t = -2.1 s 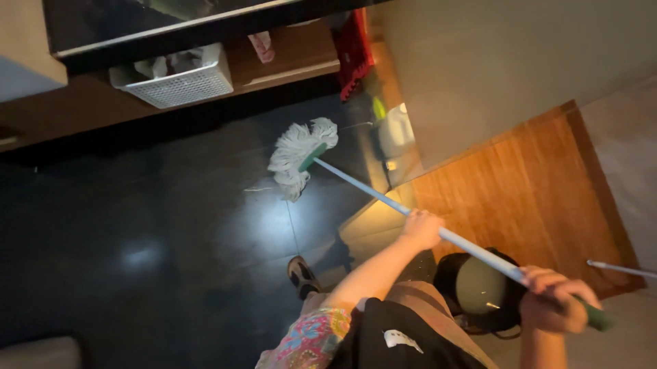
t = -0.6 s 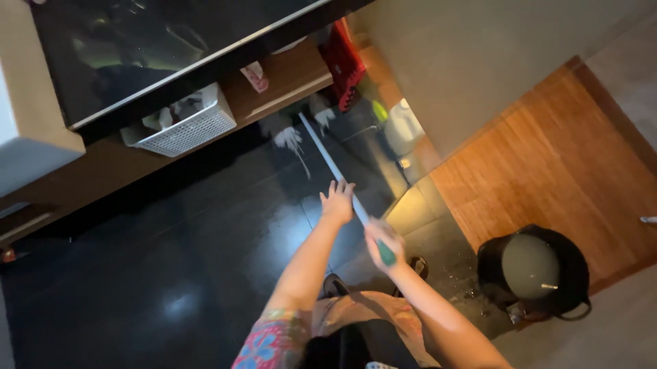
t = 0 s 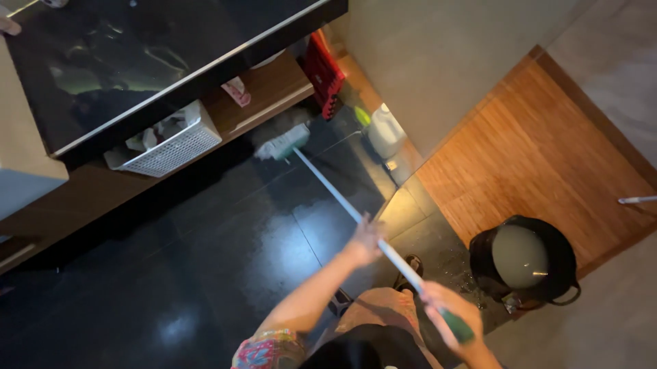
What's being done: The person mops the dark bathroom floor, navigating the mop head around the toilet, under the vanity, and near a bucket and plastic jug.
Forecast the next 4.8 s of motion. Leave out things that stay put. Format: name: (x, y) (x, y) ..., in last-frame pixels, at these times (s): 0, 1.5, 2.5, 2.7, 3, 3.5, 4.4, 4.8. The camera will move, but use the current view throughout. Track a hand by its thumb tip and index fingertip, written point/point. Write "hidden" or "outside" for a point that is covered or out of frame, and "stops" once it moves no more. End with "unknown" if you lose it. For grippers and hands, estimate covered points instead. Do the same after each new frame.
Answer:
string mop with pale handle and green grip: (349, 209) (360, 216) (383, 196) (398, 226) (395, 220) (399, 217) (406, 197) (411, 195)
left hand: (380, 250)/(383, 243) (419, 277)/(417, 269) (444, 246)/(446, 238) (458, 293)/(463, 290) (448, 288)/(449, 284) (451, 271)/(447, 266) (461, 247)/(444, 242) (466, 243)/(455, 242)
right hand: (426, 306)/(427, 298) (442, 315)/(452, 320) (481, 280)/(480, 278) (503, 322)/(497, 319) (483, 336)/(485, 337) (481, 322)/(491, 328) (485, 287)/(493, 294) (505, 293)/(510, 299)

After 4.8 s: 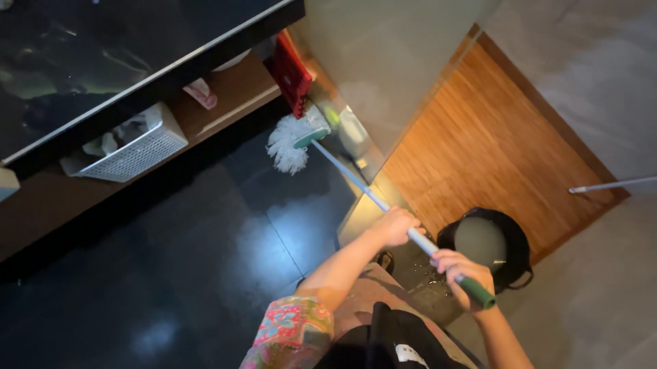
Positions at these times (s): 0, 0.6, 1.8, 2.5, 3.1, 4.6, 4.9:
string mop with pale handle and green grip: (368, 191) (369, 209) (332, 228) (441, 332) (360, 254) (154, 303) (233, 221)
left hand: (422, 234)/(412, 235) (424, 259)/(414, 258) (371, 270)/(361, 263) outside (394, 294)/(389, 289) (224, 272)/(218, 273) (298, 192)/(292, 192)
right hand: (448, 279)/(452, 285) (455, 313)/(459, 320) (378, 329)/(381, 333) outside (419, 367)/outside (229, 299)/(227, 295) (315, 178)/(324, 184)

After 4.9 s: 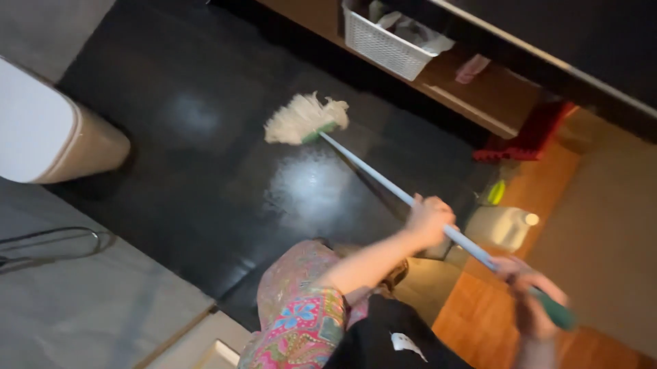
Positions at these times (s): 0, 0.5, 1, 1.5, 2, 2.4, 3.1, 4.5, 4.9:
string mop with pale handle and green grip: (398, 193) (466, 209) (361, 186) (280, 185) (413, 212) (423, 207) (240, 178) (380, 258) (272, 204)
left hand: (453, 237)/(449, 229) (536, 250)/(530, 245) (413, 211)/(411, 208) (328, 202)/(330, 199) (464, 246)/(466, 242) (500, 246)/(496, 241) (291, 203)/(291, 198) (422, 293)/(422, 289) (304, 228)/(304, 216)
right hand: (523, 286)/(514, 292) outside (501, 226)/(506, 236) (368, 223)/(372, 231) (599, 299)/(584, 305) unknown

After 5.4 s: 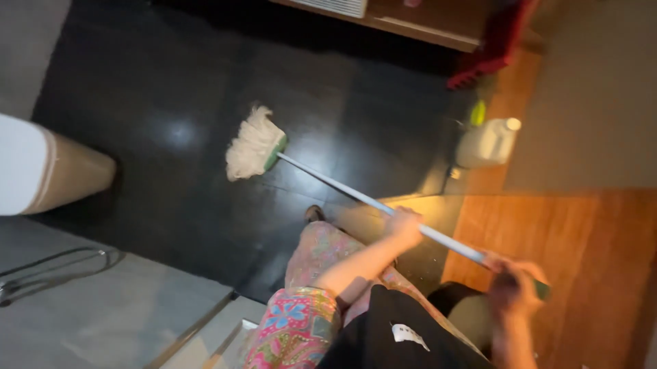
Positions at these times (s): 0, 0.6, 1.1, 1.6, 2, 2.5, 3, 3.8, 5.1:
string mop with pale handle and green grip: (362, 198) (405, 213) (241, 141) (251, 143) (324, 158) (216, 148) (132, 125) (83, 174) (124, 244)
left hand: (418, 223)/(419, 225) (462, 247)/(454, 243) (302, 158)/(298, 157) (316, 151)/(313, 149) (380, 138)/(374, 141) (258, 110)/(255, 114) (152, 91)/(154, 100) (95, 146)/(95, 153) (98, 221)/(114, 236)
right hand: (511, 268)/(505, 273) (588, 296)/(573, 304) (326, 168)/(329, 173) (358, 152)/(362, 153) (456, 90)/(455, 96) (253, 23)/(263, 25) outside outside outside/(5, 213)

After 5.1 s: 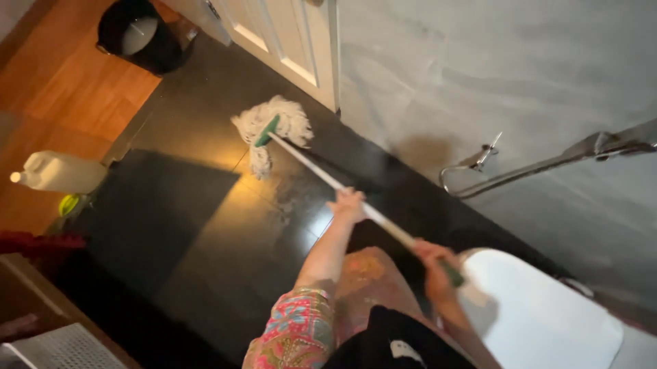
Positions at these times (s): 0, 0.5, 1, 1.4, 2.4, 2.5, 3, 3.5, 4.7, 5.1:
string mop with pale handle and green grip: (328, 179) (435, 232) (425, 232) (290, 147) (425, 238) (409, 234) (256, 179) (283, 231) (223, 228) (256, 254)
left hand: (371, 217)/(365, 197) (472, 266)/(470, 257) (474, 275)/(462, 265) (328, 171)/(327, 163) (479, 277)/(470, 270) (455, 266)/(448, 259) (289, 202)/(291, 191) (321, 247)/(315, 236) (260, 246)/(261, 241) (296, 286)/(295, 273)
right hand: (430, 253)/(425, 251) (612, 349)/(602, 345) (654, 345)/(644, 346) (378, 192)/(378, 194) unknown

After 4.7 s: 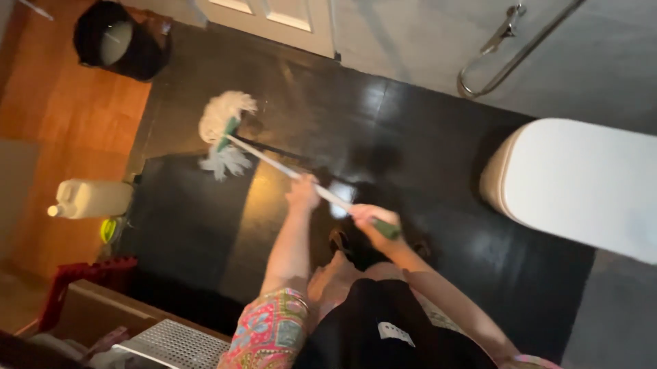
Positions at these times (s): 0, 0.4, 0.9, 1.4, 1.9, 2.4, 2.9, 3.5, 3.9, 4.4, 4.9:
string mop with pale handle and green grip: (287, 171) (327, 188) (489, 241) (369, 196) (316, 200) (392, 231) (579, 330) (481, 260) (313, 223) (340, 222) (420, 253)
left hand: (321, 188)/(321, 185) (369, 214)/(363, 203) (553, 286)/(542, 277) (403, 215)/(403, 208) (352, 225)/(351, 209) (434, 254)/(439, 245) outside (529, 286)/(522, 278) (360, 234)/(351, 222) (410, 239)/(398, 222) (500, 280)/(494, 270)
right hand: (365, 219)/(363, 218) (428, 254)/(428, 255) outside (497, 242)/(487, 244) (412, 252)/(411, 253) (535, 306)/(528, 308) outside outside (399, 272)/(403, 271) (465, 260)/(457, 257) (596, 286)/(594, 289)

